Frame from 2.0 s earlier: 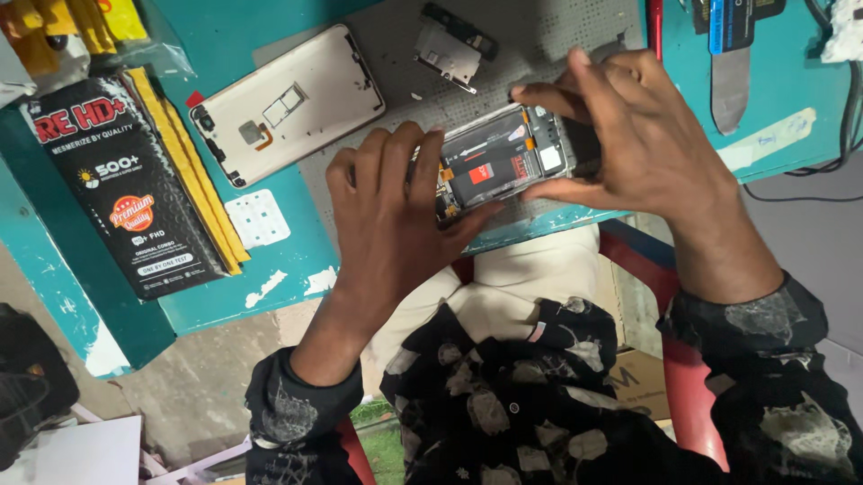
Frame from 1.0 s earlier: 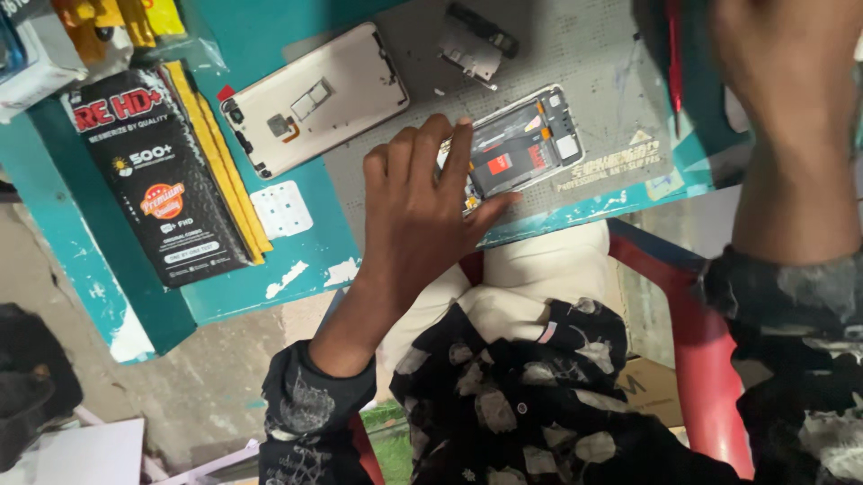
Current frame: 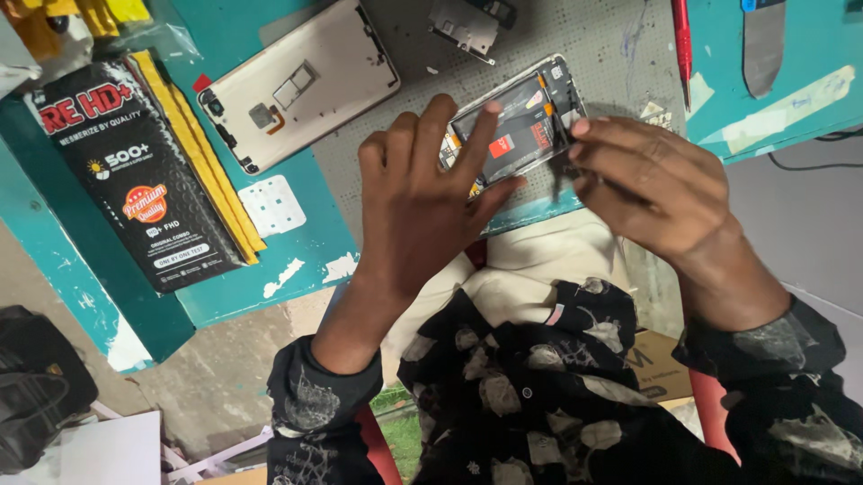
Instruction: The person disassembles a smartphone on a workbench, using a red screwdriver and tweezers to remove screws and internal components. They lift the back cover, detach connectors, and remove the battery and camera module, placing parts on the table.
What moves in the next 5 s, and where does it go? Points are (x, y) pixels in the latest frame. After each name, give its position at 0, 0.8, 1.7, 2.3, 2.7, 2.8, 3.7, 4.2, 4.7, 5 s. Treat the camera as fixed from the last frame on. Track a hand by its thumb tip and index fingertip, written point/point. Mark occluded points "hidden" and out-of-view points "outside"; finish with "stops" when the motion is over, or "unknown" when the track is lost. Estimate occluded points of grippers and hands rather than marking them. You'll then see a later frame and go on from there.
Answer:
opened smartphone with exposed battery: (507, 127) (510, 129) (515, 129) (514, 130) (512, 128) (513, 128) (517, 130) (522, 129) stops
long metal tweezers: hidden (764, 178) (691, 209) (690, 205) (690, 198) (707, 183) (731, 161) (729, 155) (735, 137) (725, 154)
left hand: (518, 185)/(485, 110) (517, 188)/(494, 115) (518, 185)/(496, 113) (515, 186)/(486, 122) (516, 185)/(484, 121) (514, 185)/(485, 121) (500, 200)/(499, 129) (501, 200)/(507, 133) (508, 192)/(514, 132) (506, 194)/(514, 130)
right hand: (568, 176)/(584, 188) (681, 154)/(723, 149) (640, 183)/(696, 177) (631, 182)/(699, 177) (627, 175)/(658, 170) (648, 166)/(675, 158) (678, 136)/(704, 141) (683, 126)/(708, 132) (683, 111)/(728, 108) (662, 130)/(713, 126)

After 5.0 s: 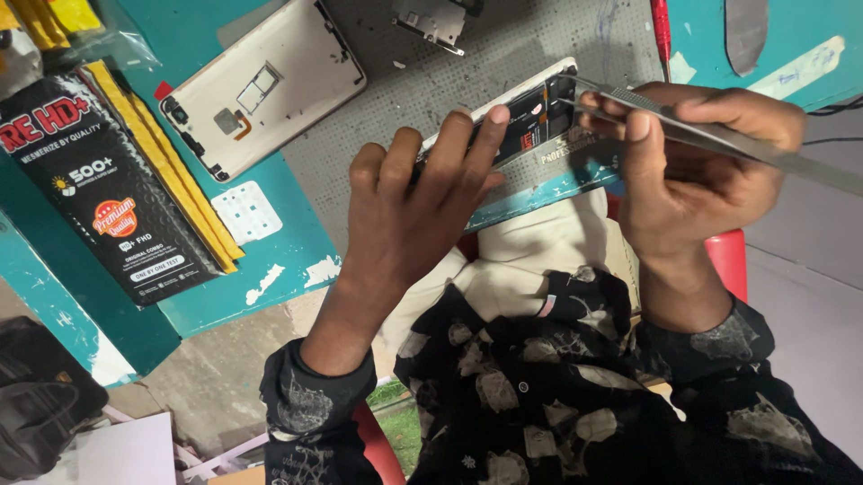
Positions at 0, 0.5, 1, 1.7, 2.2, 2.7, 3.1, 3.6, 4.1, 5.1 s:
long metal tweezers: (715, 136) (705, 129) (714, 124) (668, 20) (612, 39) (720, 62) (712, 108) (721, 86) (722, 94) (653, 35)
right hand: (647, 112)/(701, 106) (624, 95)/(677, 91) (636, 94)/(686, 90) (667, 39)/(663, 54) (667, 15)/(644, 30) (664, 68)/(681, 59) (626, 98)/(668, 78) (648, 74)/(681, 63) (645, 75)/(674, 73) (657, 52)/(664, 42)

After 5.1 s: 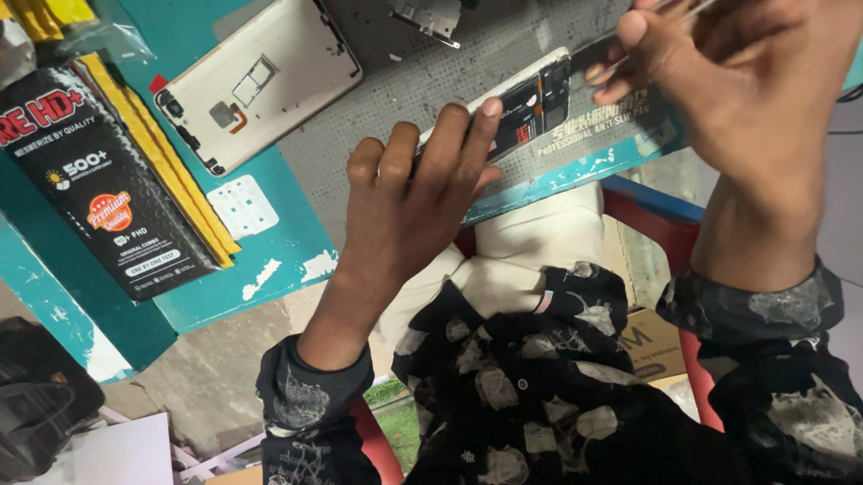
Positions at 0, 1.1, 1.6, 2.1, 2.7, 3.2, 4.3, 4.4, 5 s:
opened smartphone with exposed battery: (492, 115) (494, 118) (479, 118) (497, 110) (494, 239) (489, 278) (483, 263) (484, 261) (477, 265)
long metal tweezers: (654, 20) (619, 38) (728, 44) (815, 46) (788, 182) (745, 222) (732, 231) (734, 225) (727, 220)
left hand: (486, 177)/(480, 117) (487, 183)/(477, 119) (519, 155)/(454, 79) (498, 102)/(488, 64) (461, 210)/(460, 207) (443, 218)/(469, 163) (447, 203)/(470, 147) (449, 202)/(471, 144) (440, 188)/(486, 148)
right hand: (658, 37)/(665, 27) (667, 11)/(646, 22) (680, 25)/(671, 27) (736, 50)/(771, 8) (684, 167)/(748, 129) (644, 189)/(731, 143) (690, 231)/(673, 204) (668, 222)/(654, 191) (634, 210)/(614, 182)

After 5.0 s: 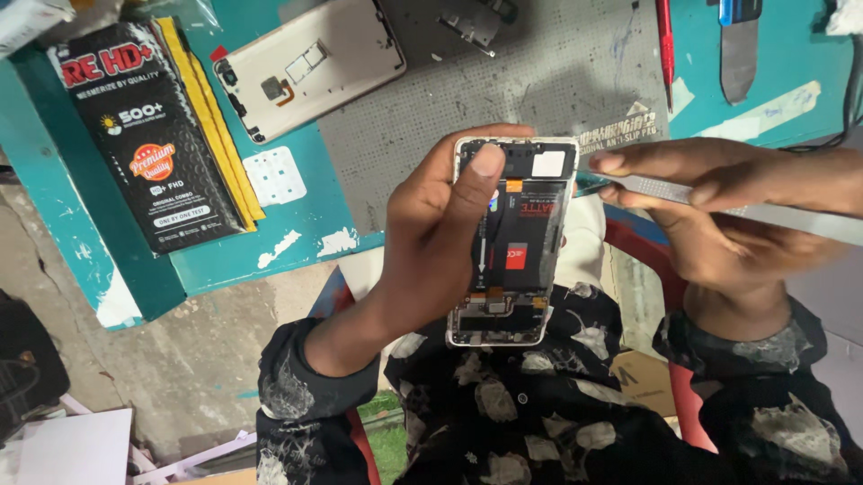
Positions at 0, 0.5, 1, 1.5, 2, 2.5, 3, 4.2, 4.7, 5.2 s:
opened smartphone with exposed battery: (508, 241) (496, 253) (500, 266) (509, 288) (510, 287) (518, 238) (524, 227) (541, 206) stops
long metal tweezers: (728, 205) (743, 206) (768, 200) (764, 230) (780, 263) (746, 202) (744, 201) (747, 131) (739, 130) (715, 210)
left hand: (489, 165)/(525, 144) (470, 146)/(527, 141) (482, 135)/(533, 124) (480, 167)/(536, 140) (462, 183)/(531, 169) (459, 161)/(565, 171) (478, 170)/(569, 155) (505, 202)/(563, 155) (482, 191)/(565, 162) (493, 206)/(575, 159)
right hand: (649, 201)/(637, 169) (635, 189)/(722, 172) (639, 169)/(721, 166) (640, 196)/(722, 192) (651, 228)/(730, 227) (627, 169)/(690, 148) (618, 182)/(654, 151) (648, 131)/(727, 107) (658, 132)/(729, 103) (636, 195)/(660, 181)

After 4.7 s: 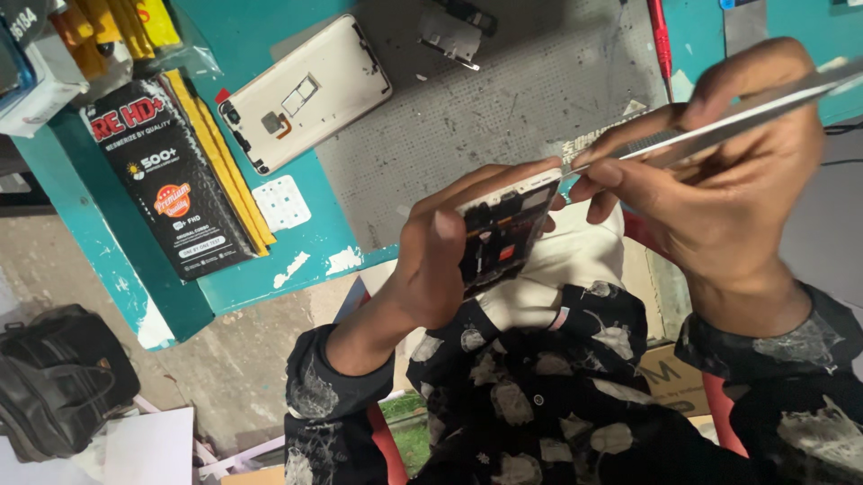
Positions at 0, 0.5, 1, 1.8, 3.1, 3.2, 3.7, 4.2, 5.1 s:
opened smartphone with exposed battery: (504, 232) (505, 230) (510, 246) (513, 237) (487, 265) (486, 264) (488, 264) (494, 260) (487, 250)
long metal tweezers: (715, 132) (694, 217) (691, 235) (674, 208) (634, 118) (632, 116) (627, 115) (622, 127) (645, 315)
left hand: (439, 219)/(541, 173) (448, 233)/(547, 171) (454, 228)/(561, 185) (485, 219)/(562, 193) (477, 162)/(544, 237) (475, 161)/(544, 236) (481, 163)/(542, 247) (493, 160)/(550, 243) (441, 152)/(557, 162)
right hand: (633, 137)/(701, 105) (615, 203)/(635, 189) (608, 218)/(619, 201) (608, 199)/(635, 184) (583, 135)/(604, 125) (582, 135)/(603, 126) (589, 135)/(601, 123) (586, 140)/(604, 121) (565, 272)/(571, 269)

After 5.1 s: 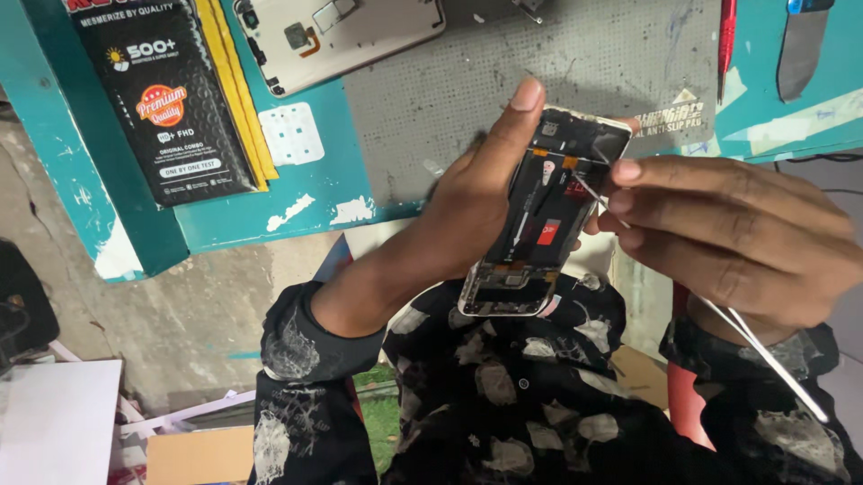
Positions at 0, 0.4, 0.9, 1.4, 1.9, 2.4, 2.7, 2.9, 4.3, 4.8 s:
opened smartphone with exposed battery: (541, 213) (532, 213) (535, 211) (535, 207) (530, 199) (530, 200) (529, 195) (529, 197) (528, 213) (530, 206)
long metal tweezers: (708, 296) (700, 285) (672, 293) (650, 283) (733, 266) (742, 259) (694, 266) (694, 270) (759, 242) (753, 259)
left hand: (524, 92)/(627, 130) (538, 136)/(603, 116) (515, 96)/(613, 126) (508, 86)/(610, 123) (492, 77)/(608, 101) (493, 77)/(608, 105) (481, 69)/(602, 102) (479, 73)/(603, 103) (462, 79)/(612, 128) (476, 85)/(599, 116)
right hand: (619, 246)/(631, 243) (614, 238)/(625, 230) (588, 228)/(599, 226) (584, 210)/(597, 218) (646, 222)/(656, 213) (655, 218)/(657, 207) (609, 210)/(620, 208) (617, 215)/(626, 212) (664, 242)/(708, 195) (665, 244)/(665, 182)

